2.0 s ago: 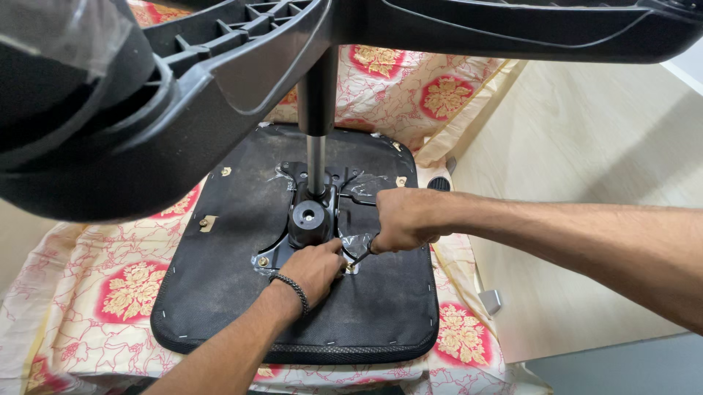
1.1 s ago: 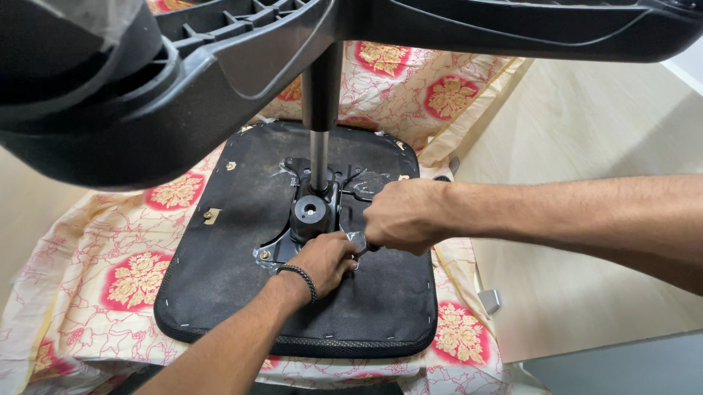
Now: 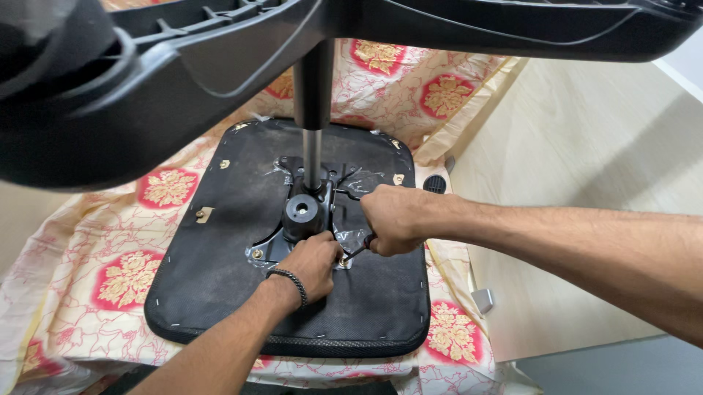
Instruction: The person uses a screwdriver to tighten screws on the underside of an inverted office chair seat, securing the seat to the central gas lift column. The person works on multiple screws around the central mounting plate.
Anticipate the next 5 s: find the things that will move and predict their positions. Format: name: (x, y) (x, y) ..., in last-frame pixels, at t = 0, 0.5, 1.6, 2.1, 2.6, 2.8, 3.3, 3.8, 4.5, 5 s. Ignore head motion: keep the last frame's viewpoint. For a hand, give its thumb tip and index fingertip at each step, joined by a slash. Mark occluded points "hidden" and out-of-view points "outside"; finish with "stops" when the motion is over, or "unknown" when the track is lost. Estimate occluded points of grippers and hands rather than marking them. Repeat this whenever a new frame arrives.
black and red screwdriver: (369, 239) (368, 238) (375, 229) (323, 257) (286, 243) (282, 241) (258, 232) (251, 228) stops
left hand: (324, 269)/(337, 260) (324, 269)/(336, 259) (305, 278)/(304, 275) (248, 266)/(250, 258) (247, 271)/(251, 251) (248, 268)/(256, 252) (245, 266)/(255, 252) (243, 263)/(259, 251) (263, 242)/(273, 244) (263, 243)/(266, 241)
right hand: (376, 246)/(400, 238) (383, 247)/(384, 232) (392, 228)/(407, 231) (329, 263)/(356, 270) (299, 252)/(304, 244) (287, 247)/(297, 244) (268, 243)/(284, 248) (264, 227)/(264, 224) (261, 238)/(274, 221) (262, 223)/(271, 210)

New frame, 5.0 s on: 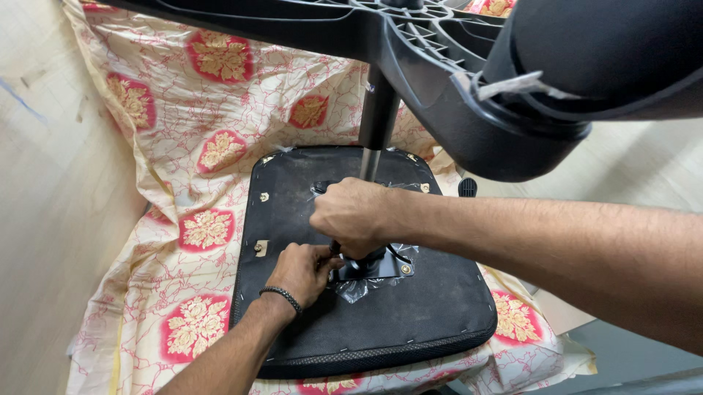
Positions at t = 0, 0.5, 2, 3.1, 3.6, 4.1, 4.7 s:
left hand: (335, 263)/(334, 261) (332, 261)/(335, 258) (337, 262)/(328, 260) (326, 266)/(328, 263) (331, 266)/(327, 263) (332, 266)/(324, 265) (338, 277)/(327, 272)
right hand: (346, 240)/(352, 227) (331, 243)/(348, 252) (322, 234)/(341, 236) (322, 208)/(325, 223) (316, 211)/(328, 227) (322, 202)/(316, 220) (319, 210)/(334, 233)

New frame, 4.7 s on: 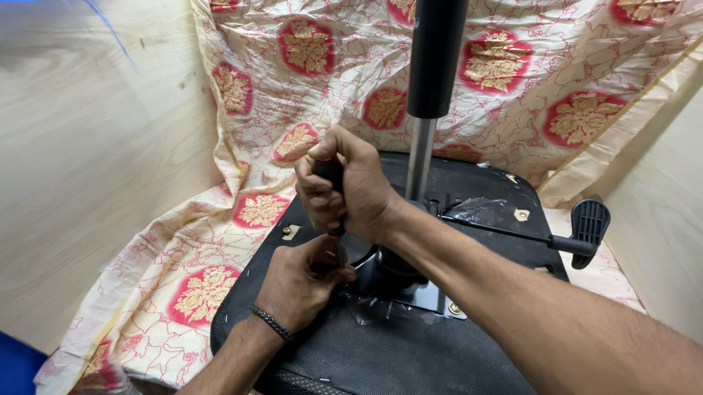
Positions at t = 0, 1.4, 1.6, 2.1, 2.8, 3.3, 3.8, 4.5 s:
black and red screwdriver: (332, 197) (342, 199) (341, 194) (334, 206) (332, 214) (338, 213) (336, 210) (334, 205)
right hand: (317, 142)/(332, 184) (343, 127)/(335, 167) (336, 142)/(341, 175) (319, 142)/(313, 171) (301, 155)/(322, 187) (309, 157)/(333, 189) (328, 144)/(320, 181) (318, 143)/(312, 171)

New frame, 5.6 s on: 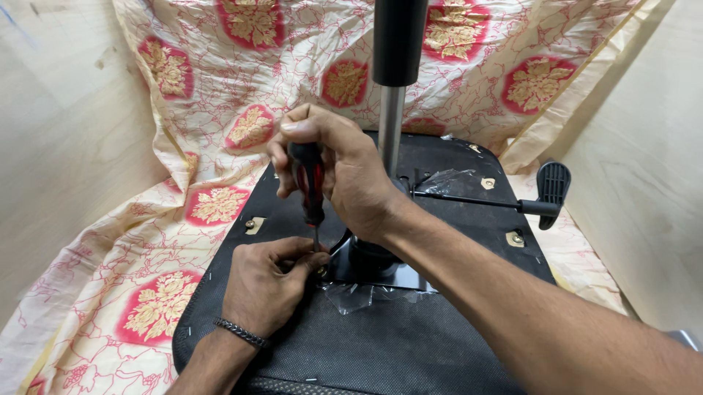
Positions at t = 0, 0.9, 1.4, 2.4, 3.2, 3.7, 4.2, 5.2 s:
black and red screwdriver: (311, 189) (325, 185) (481, 208) (512, 222) (488, 238) (489, 238) (477, 238) (477, 243)
brass screw: (436, 291) (436, 291) (436, 291) (446, 292) (458, 296) (446, 286) hidden hidden
left hand: (322, 258)/(321, 251) (325, 279)/(323, 260) (402, 295)/(398, 274) (435, 294)/(428, 285) (448, 297)/(435, 287) (423, 301)/(427, 274) (458, 273)/(449, 263) (474, 253)/(459, 262)
right hand: (294, 119)/(284, 137) (293, 160)/(325, 182) (469, 176)/(493, 192) (501, 209)/(510, 209) (472, 245)/(513, 249) (493, 247)/(525, 236) (488, 249)/(489, 202) (499, 252)/(506, 215)

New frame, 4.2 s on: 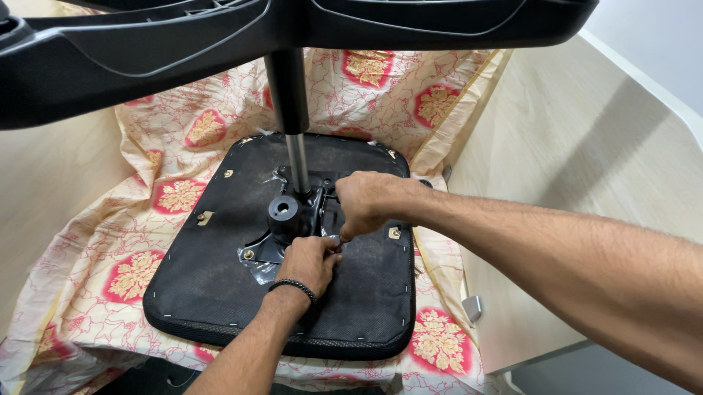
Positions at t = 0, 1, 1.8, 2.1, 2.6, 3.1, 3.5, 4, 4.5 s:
left hand: (339, 255)/(339, 248) (347, 244)/(342, 248) (325, 271)/(332, 246) (344, 254)/(344, 250) (345, 250)/(345, 247) (318, 263)/(332, 248) (330, 266)/(334, 250) (319, 265)/(331, 250) (315, 265)/(331, 250)
right hand: (346, 243)/(359, 211) (351, 245)/(365, 221) (352, 244)/(355, 218) (353, 244)/(358, 225) (348, 236)/(366, 234) (353, 237)/(363, 220) (352, 240)/(363, 224) (355, 238)/(361, 219) (355, 241)/(352, 224)

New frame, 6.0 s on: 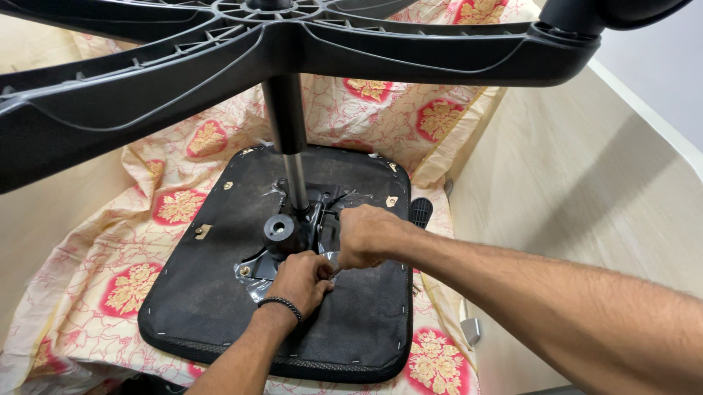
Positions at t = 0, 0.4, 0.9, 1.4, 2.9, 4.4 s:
left hand: (332, 285)/(331, 273) (328, 278)/(329, 278) (332, 282)/(332, 276) (319, 277)/(323, 277) (327, 289)/(322, 280) (331, 282)/(327, 276)
right hand: (350, 260)/(366, 254) (355, 267)/(357, 252) (361, 265)/(347, 254) (339, 274)/(328, 268) (345, 264)/(354, 267) (355, 262)/(343, 253)

